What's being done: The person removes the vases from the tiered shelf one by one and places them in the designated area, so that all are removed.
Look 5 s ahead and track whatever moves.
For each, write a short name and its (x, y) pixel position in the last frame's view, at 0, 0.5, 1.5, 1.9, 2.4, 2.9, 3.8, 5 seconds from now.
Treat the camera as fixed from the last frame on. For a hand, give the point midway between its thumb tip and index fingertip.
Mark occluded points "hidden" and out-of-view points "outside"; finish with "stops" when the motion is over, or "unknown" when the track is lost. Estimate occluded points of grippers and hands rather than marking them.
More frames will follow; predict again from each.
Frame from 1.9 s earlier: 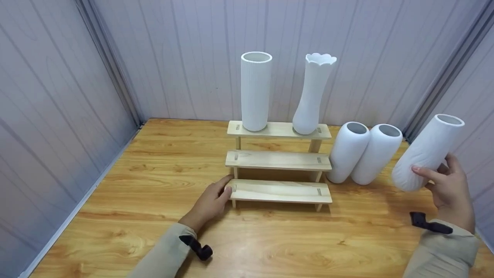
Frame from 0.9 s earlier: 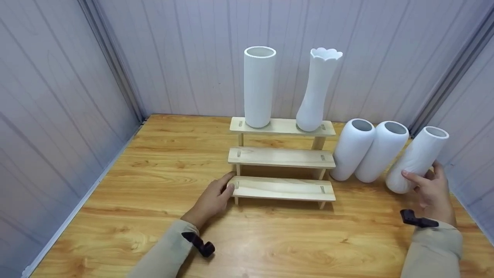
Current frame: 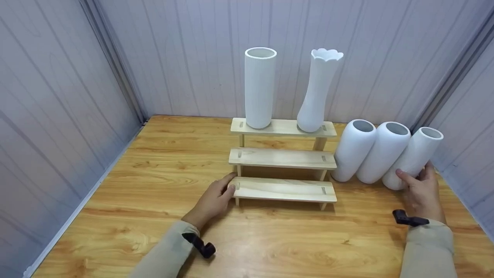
right hand: (406, 159) (405, 157) (424, 143) (437, 132) (435, 127) (420, 124) (367, 108) (310, 102)

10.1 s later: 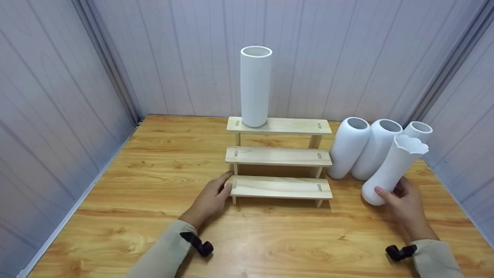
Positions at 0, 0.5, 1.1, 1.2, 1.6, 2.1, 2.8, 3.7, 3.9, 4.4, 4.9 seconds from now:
right hand: (378, 179) (378, 180) (379, 178) (379, 178) (378, 177) (380, 174) (380, 173) (380, 173) (382, 172) (402, 159) (423, 141)

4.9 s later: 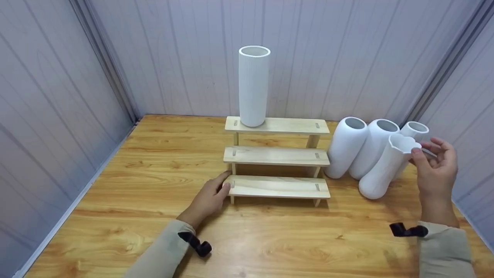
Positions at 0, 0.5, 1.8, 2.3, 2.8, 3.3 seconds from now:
right hand: (419, 141) (406, 124) (302, 108) (271, 99) (258, 96) unknown

